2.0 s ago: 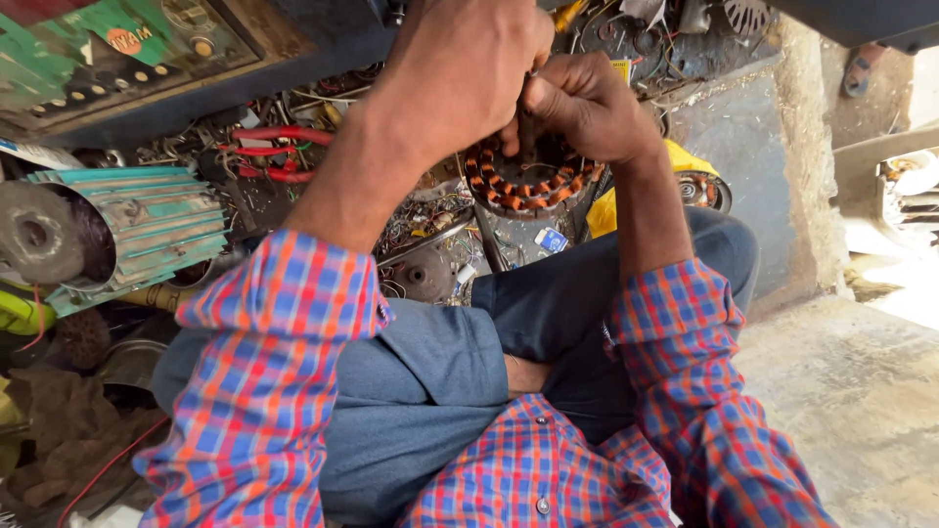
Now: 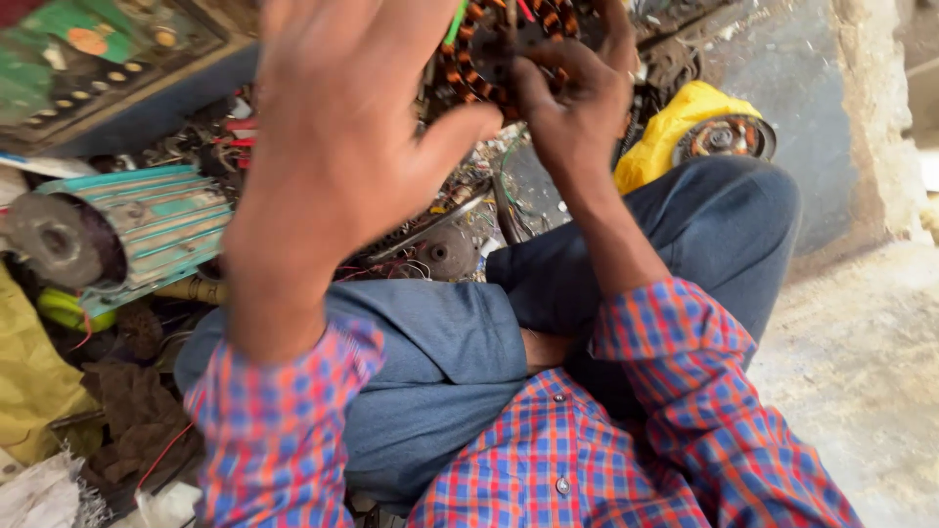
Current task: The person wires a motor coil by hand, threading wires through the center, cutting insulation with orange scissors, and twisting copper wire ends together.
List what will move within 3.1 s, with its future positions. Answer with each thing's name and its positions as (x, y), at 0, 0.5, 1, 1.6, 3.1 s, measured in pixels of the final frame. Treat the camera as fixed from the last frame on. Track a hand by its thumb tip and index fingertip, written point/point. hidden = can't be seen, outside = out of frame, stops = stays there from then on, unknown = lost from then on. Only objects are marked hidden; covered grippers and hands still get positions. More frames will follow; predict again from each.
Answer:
thin metal tool with gray handle: hidden hidden (162, 32) (475, 165) (471, 130)
right hand: (526, 72)/(537, 58) (565, 74)/(568, 54) (584, 51)/(587, 37) (514, 225)/(521, 225) (521, 133)/(531, 38)

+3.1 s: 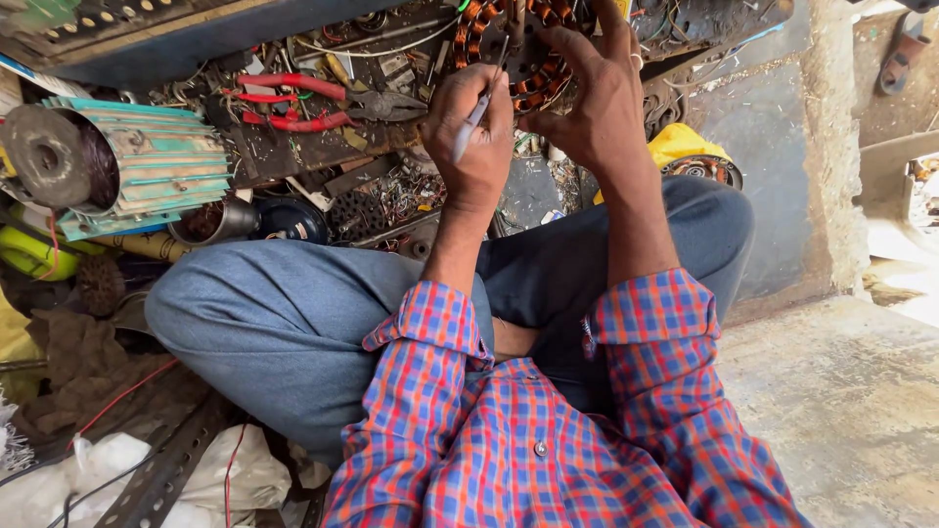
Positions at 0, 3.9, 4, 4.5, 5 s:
copper-wound motor stator with shaft: (516, 47) (492, 70) (488, 57) (514, 52) (527, 35)
thin metal tool with gray handle: (478, 109) (464, 90) (457, 91) (214, 74) hidden
left hand: (499, 76)/(493, 73) (489, 76)/(485, 67) (483, 78)/(478, 69) (294, 43)/(234, 6) outside
right hand: (524, 124)/(549, 29) (521, 55)/(551, 20) (506, 74)/(524, 51) (516, 68)/(532, 55) (535, 49)/(543, 43)

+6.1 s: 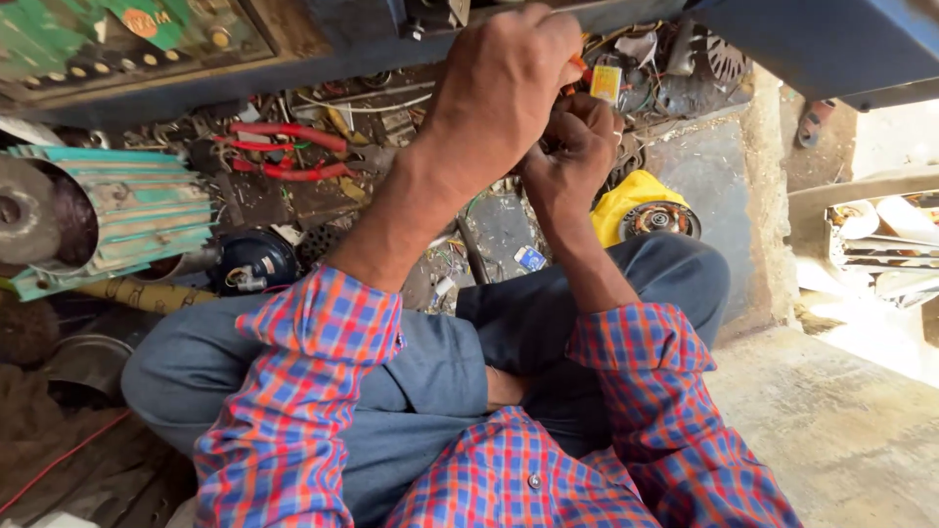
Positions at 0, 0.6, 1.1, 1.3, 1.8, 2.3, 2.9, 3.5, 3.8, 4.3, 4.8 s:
copper-wound motor stator with shaft: hidden hidden (530, 141) (525, 141) (534, 142) (536, 141) (537, 137) (532, 125) (535, 107) stops
bunch of orange, green and red lead wires: (577, 65) (578, 74) (564, 77) (567, 63) (595, 69) (598, 61) (595, 63) (574, 71) (540, 59) (514, 75) (532, 82)
left hand: (577, 51)/(559, 55) (573, 66)/(562, 59) (557, 85)/(559, 60) (570, 66)/(559, 59) (570, 64)/(561, 53) (580, 67)/(560, 56) (570, 56)/(553, 54) (595, 61)/(594, 50) (581, 70)/(560, 62) (554, 72)/(543, 66) (569, 77)/(561, 62)
right hand: (523, 127)/(540, 126) (513, 127)/(537, 112) (515, 127)/(535, 118) (519, 125)/(533, 117) (519, 128)/(536, 122) (519, 124)/(535, 114) (514, 129)/(530, 114) (545, 124)/(554, 114) (540, 128)/(546, 116) (535, 131)/(540, 121) (531, 134)/(535, 120)

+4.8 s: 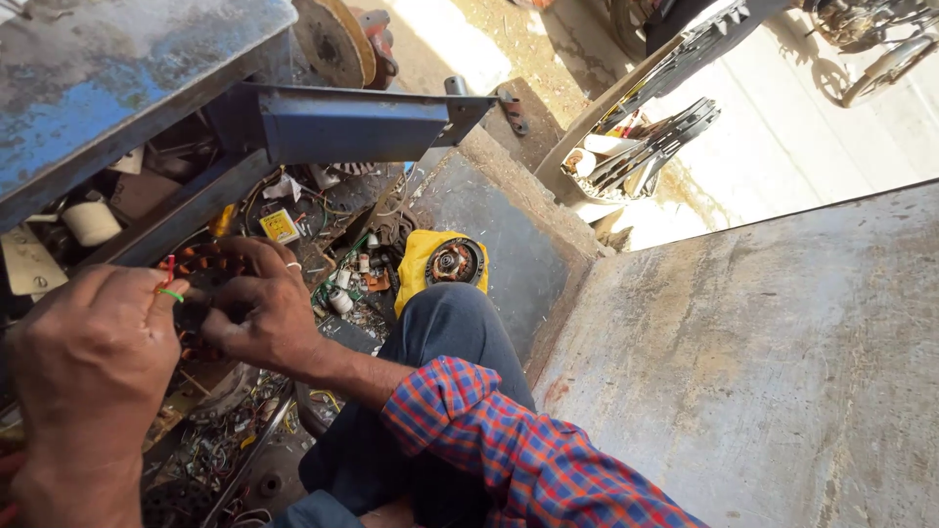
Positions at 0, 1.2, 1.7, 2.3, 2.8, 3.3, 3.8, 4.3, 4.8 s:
bunch of orange, green and red lead wires: (170, 286) hidden hidden (263, 285) (225, 284) (225, 286) (240, 290) (220, 299) (225, 294)
left hand: (169, 280)/(149, 276) (167, 273)/(158, 275) (177, 333)/(171, 323) (226, 313)/(226, 313) (223, 317)/(211, 320) (209, 317)/(201, 319) (211, 321)/(204, 323) (201, 317)/(188, 322) (236, 309)/(202, 308)
right hand: (210, 319)/(211, 303) (227, 332)/(229, 316) (243, 302)/(235, 293) (241, 298)/(240, 288) (234, 308)/(239, 299) (235, 291)/(238, 289) (240, 269)/(243, 267) (222, 308)/(215, 292) (232, 290)/(236, 285)

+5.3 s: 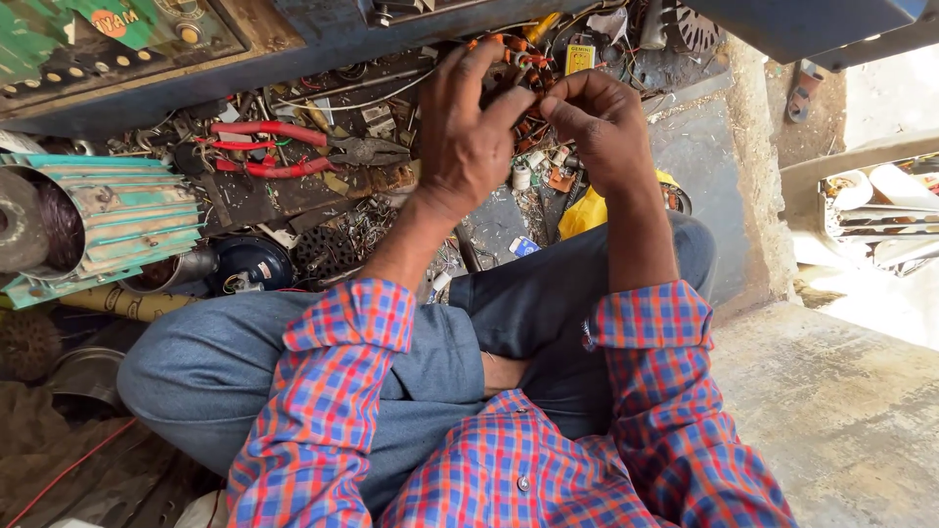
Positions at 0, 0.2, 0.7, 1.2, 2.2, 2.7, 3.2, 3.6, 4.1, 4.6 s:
bunch of orange, green and red lead wires: (536, 100) (541, 112) (542, 108) (494, 103) stops
orange-handled scissors: hidden hidden hidden hidden hidden hidden hidden (341, 319) (448, 239) (467, 205)
left hand: (498, 103)/(520, 91) (536, 112)/(534, 110) (534, 117)/(532, 109) (341, 163)/(340, 155) unknown
right hand: (545, 103)/(552, 103) (550, 111)/(555, 108) (547, 115)/(554, 103) (568, 84)/(581, 68) (601, 65)/(606, 56) (595, 70)/(599, 60) (573, 94)/(592, 60) (337, 319)/(325, 298) (438, 232)/(430, 231) (458, 193)/(442, 184)

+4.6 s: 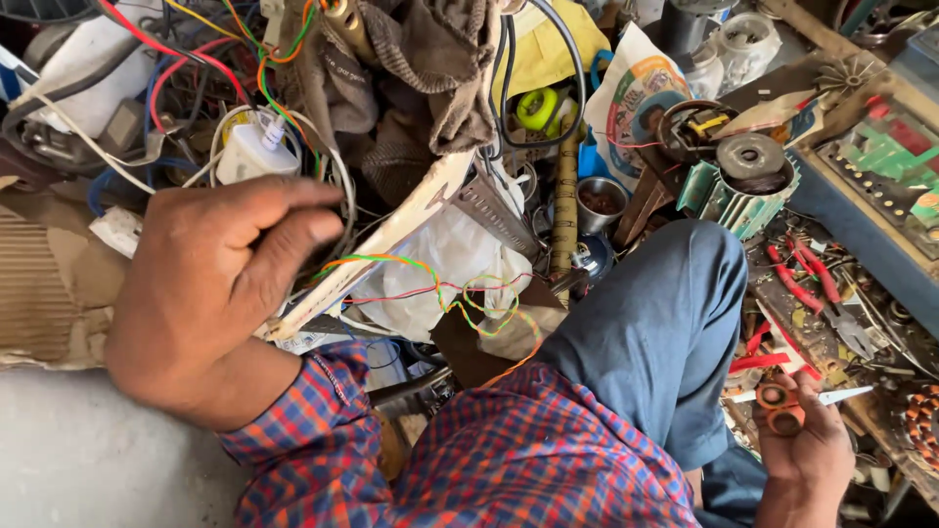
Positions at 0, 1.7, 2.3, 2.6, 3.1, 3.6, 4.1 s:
orange-handled scissors: (800, 403) (776, 405) (819, 422) (827, 411) (835, 411) (837, 408) (825, 393)
right hand: (812, 393)/(803, 377) (777, 399)/(777, 384) (822, 413)/(824, 392) (809, 419)/(843, 386) (827, 422)/(845, 398) (837, 418)/(844, 397) (810, 403)/(823, 373)

